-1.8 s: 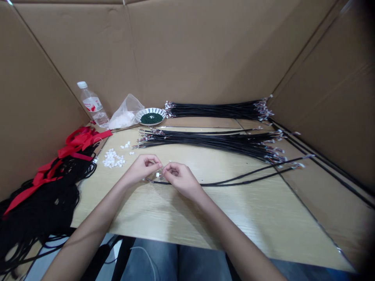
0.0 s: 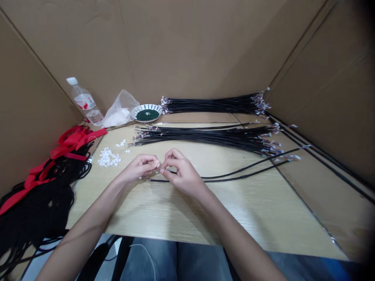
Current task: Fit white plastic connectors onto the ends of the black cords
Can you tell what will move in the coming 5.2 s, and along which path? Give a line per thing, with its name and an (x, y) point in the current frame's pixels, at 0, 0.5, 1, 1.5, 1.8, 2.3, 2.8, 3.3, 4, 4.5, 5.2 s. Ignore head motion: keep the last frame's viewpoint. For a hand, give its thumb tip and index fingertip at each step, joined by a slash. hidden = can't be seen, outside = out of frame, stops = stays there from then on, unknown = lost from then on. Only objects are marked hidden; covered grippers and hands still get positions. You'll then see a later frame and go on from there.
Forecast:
right hand: (163, 170)/(161, 173) (163, 171)/(162, 175) (163, 171)/(162, 174) (162, 171)/(163, 174) (161, 172)/(162, 175) (162, 173)/(163, 176) (162, 172)/(162, 174) (164, 168)/(162, 171) (164, 166)/(164, 171) (165, 163)/(164, 166) (161, 169)/(161, 169)

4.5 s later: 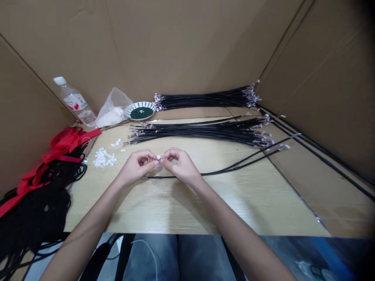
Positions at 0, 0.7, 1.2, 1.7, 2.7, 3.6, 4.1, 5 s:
white plastic connector: (158, 157) (154, 167) (154, 167) (153, 167) (156, 162) (157, 164) (158, 164) (157, 159)
right hand: (161, 160)/(160, 163) (157, 165)/(157, 166) (159, 166)/(157, 169) (156, 166)/(156, 167) (158, 165)/(158, 168) (158, 167)/(159, 170) (158, 166)/(159, 170) (160, 160)/(162, 162)

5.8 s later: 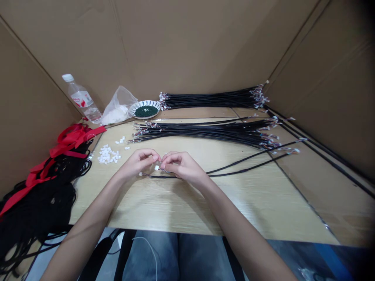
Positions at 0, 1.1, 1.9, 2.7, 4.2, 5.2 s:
black cord: (223, 168) (222, 167) (223, 167) (218, 173) (218, 174) (220, 169)
left hand: (160, 157)/(160, 164) (160, 164)/(158, 167) (161, 162)/(157, 169) (158, 158)/(153, 166) (161, 162)/(154, 170) (158, 158)/(154, 166)

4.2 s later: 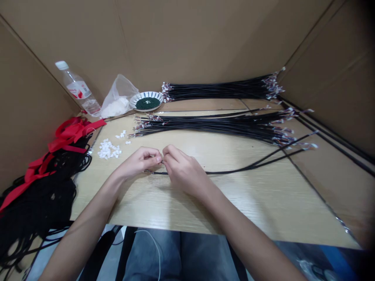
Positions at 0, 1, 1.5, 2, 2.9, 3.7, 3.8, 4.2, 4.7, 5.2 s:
black cord: (228, 172) (230, 167) (228, 161) (226, 161) (218, 158) (211, 158) (212, 155) (208, 154) (208, 154) (213, 157)
white plastic connector: hidden (157, 157) (148, 146) (147, 145) (143, 141) (141, 139) stops
left hand: (164, 158)/(157, 166) (161, 154)/(156, 162) (152, 145)/(152, 150) (151, 143)/(149, 149) (146, 140)/(145, 144) (142, 139)/(142, 142) stops
right hand: (165, 161)/(163, 163) (167, 157)/(165, 160) (172, 153)/(172, 156) (183, 143)/(176, 142) (181, 158)/(171, 152) (181, 156)/(170, 149) (185, 152)/(177, 142) (196, 142)/(202, 136) (193, 141)/(200, 137) (178, 144)/(180, 150)

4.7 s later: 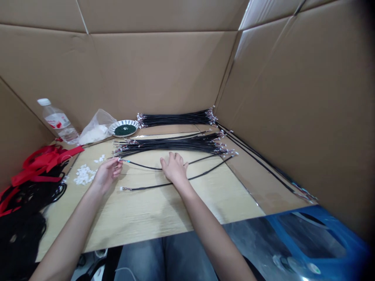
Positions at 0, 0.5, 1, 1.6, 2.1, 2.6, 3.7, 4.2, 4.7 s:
black cord: (175, 167) (177, 168) (180, 173) (181, 173) (181, 173) (181, 173) (184, 180) (182, 181) (181, 181)
white plastic connector: (119, 159) (120, 160) (120, 164) (120, 168) hidden hidden (122, 187) hidden hidden
left hand: (120, 160)/(120, 162) (121, 160)/(121, 164) (127, 165)/(123, 170) (132, 168)/(128, 175) (127, 167)/(127, 173) (127, 167)/(127, 173) (129, 164)/(127, 175) (140, 194)/(141, 192) (139, 186)/(139, 188)
right hand: (163, 158)/(169, 154) (151, 161)/(154, 167) (143, 170)/(154, 178) (142, 170)/(154, 179) (142, 170)/(154, 178) (142, 171)/(155, 178) (146, 182)/(161, 182) (146, 185)/(159, 186) (149, 172)/(154, 177)

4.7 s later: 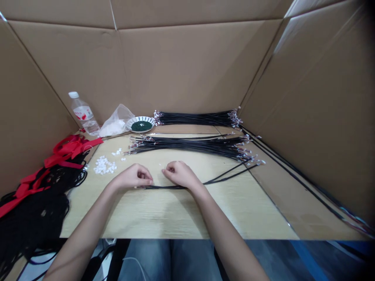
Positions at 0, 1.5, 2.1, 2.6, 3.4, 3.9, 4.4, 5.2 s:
black cord: (186, 137) (187, 128) (184, 132) (185, 135) (189, 127) (191, 130) (187, 136) (186, 127)
left hand: (154, 184)/(153, 185) (147, 168)/(147, 172) (146, 166)/(147, 170) (146, 168)/(147, 172) (146, 168)/(147, 172) (146, 167)/(146, 172) (148, 164)/(142, 174) (141, 159)/(141, 164)
right hand: (164, 170)/(168, 176) (183, 141)/(187, 130) (182, 143)/(186, 134) (182, 145)/(186, 136) (187, 138)/(189, 129) (194, 139)/(196, 132) (189, 146)/(192, 138) (191, 142)/(191, 129)

